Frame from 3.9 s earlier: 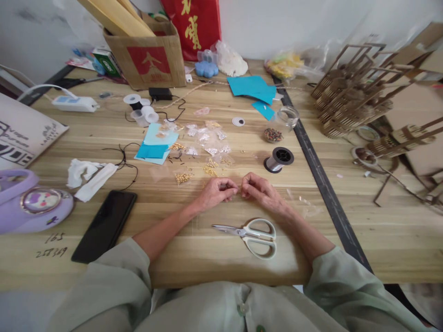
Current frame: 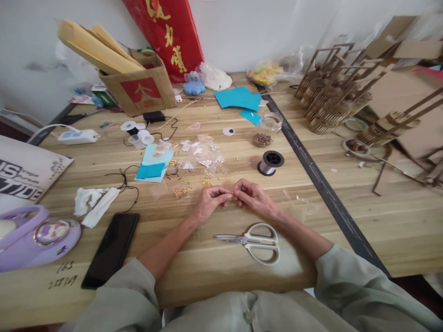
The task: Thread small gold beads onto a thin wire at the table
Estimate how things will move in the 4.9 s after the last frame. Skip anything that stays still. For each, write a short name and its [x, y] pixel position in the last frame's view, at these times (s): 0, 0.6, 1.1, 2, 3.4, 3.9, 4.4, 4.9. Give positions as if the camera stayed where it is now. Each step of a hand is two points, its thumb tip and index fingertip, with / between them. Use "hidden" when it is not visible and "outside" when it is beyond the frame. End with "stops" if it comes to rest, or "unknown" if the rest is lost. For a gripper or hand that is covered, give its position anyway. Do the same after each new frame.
right hand: [235, 192]/[236, 194] [236, 190]/[237, 191] [235, 193]/[234, 194] [232, 198]/[232, 195] [237, 190]/[238, 192] [238, 188]/[240, 190] [240, 186]/[239, 189] [241, 184]/[241, 187]

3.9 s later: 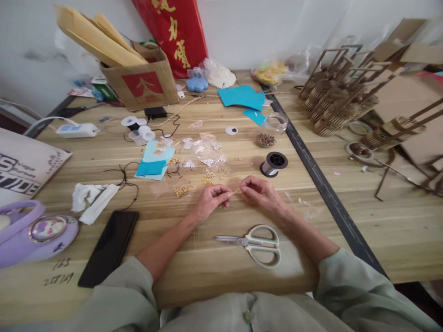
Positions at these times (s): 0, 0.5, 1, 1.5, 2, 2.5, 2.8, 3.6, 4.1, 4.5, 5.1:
thin wire with small gold beads: [235, 192] [235, 193] [235, 195] [235, 195] [235, 196] [234, 194] [230, 200] [232, 196] [240, 190] [242, 190] [246, 181]
left hand: [234, 195]/[231, 197] [235, 198]/[234, 198] [235, 199]/[234, 198] [236, 199]/[233, 199] [236, 198]/[233, 199] [235, 195]/[231, 197] [232, 191]/[229, 193] [232, 190]/[226, 191] [240, 186]/[233, 190] [238, 184]/[231, 186] [235, 171]/[230, 175]
right hand: [241, 189]/[243, 191] [244, 187]/[242, 190] [244, 185]/[244, 188] [243, 187]/[244, 189] [236, 199]/[238, 194] [237, 196]/[237, 197] [237, 210]/[237, 210] [242, 209]/[242, 208] [250, 192]/[250, 192] [251, 189]/[251, 190] [264, 183]/[264, 184]

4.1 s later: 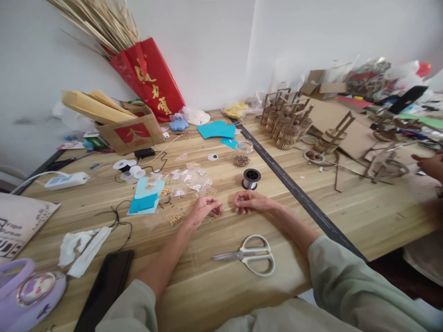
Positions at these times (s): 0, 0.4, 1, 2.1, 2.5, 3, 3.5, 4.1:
thin wire with small gold beads: [227, 207] [228, 206] [229, 197] stops
left hand: [226, 203]/[221, 208] [224, 201]/[219, 205] [218, 190]/[216, 195] [225, 188]/[220, 192] [222, 188]/[217, 193] stops
right hand: [235, 206]/[237, 207] [235, 203]/[237, 205] [243, 196]/[245, 197] [247, 197]/[248, 199] stops

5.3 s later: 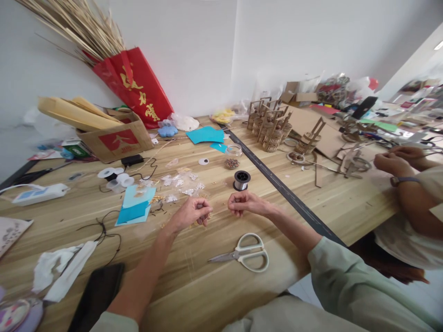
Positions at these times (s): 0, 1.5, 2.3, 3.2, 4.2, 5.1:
thin wire with small gold beads: [219, 208] [217, 209] [220, 205] [222, 207] [222, 208] [225, 201]
left hand: [215, 210]/[210, 214] [224, 207]/[220, 209] [223, 204]/[220, 202] [224, 209]/[222, 211] [224, 207]/[221, 214] [216, 207]/[212, 211]
right hand: [230, 207]/[231, 210] [219, 212]/[218, 212] [221, 206]/[222, 208] [223, 205]/[224, 207] [224, 206]/[224, 207] [237, 196]/[238, 196]

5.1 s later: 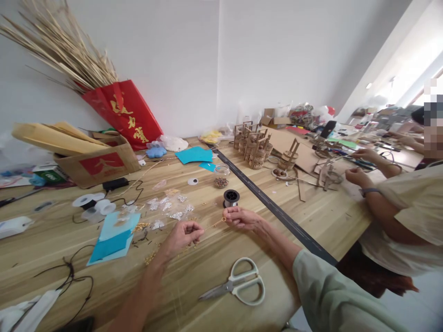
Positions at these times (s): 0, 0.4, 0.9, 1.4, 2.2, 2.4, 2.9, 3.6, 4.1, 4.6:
thin wire with small gold beads: [215, 224] [214, 224] [207, 231] [207, 230] [209, 227] [208, 227] [209, 227] [208, 232] [209, 234] [209, 236]
left hand: [206, 232]/[202, 236] [203, 230]/[197, 234] [198, 231]/[194, 233] [196, 228]/[189, 233] [197, 232]/[192, 230] [197, 230]/[192, 230] [197, 232]/[192, 231] [196, 243]/[193, 238] [195, 249]/[198, 244] [193, 250]/[196, 252]
right hand: [227, 218]/[228, 218] [226, 219]/[228, 219] [220, 233]/[221, 233] [218, 235]/[220, 236] [220, 224]/[223, 225] [220, 225]/[223, 225] [221, 224]/[223, 225] [220, 226]/[224, 227] stops

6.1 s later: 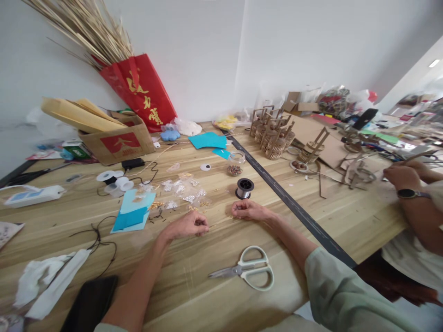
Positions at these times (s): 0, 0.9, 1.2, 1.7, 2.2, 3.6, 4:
thin wire with small gold beads: [221, 221] [213, 226] [209, 236] [206, 240] stops
left hand: [210, 231]/[205, 235] [199, 229]/[199, 230] [194, 242]/[191, 247] [189, 252]/[188, 255] [184, 253]/[188, 254] stops
right hand: [233, 214]/[235, 217] [228, 222]/[229, 223] [225, 230]/[225, 233] [224, 233]/[225, 237] stops

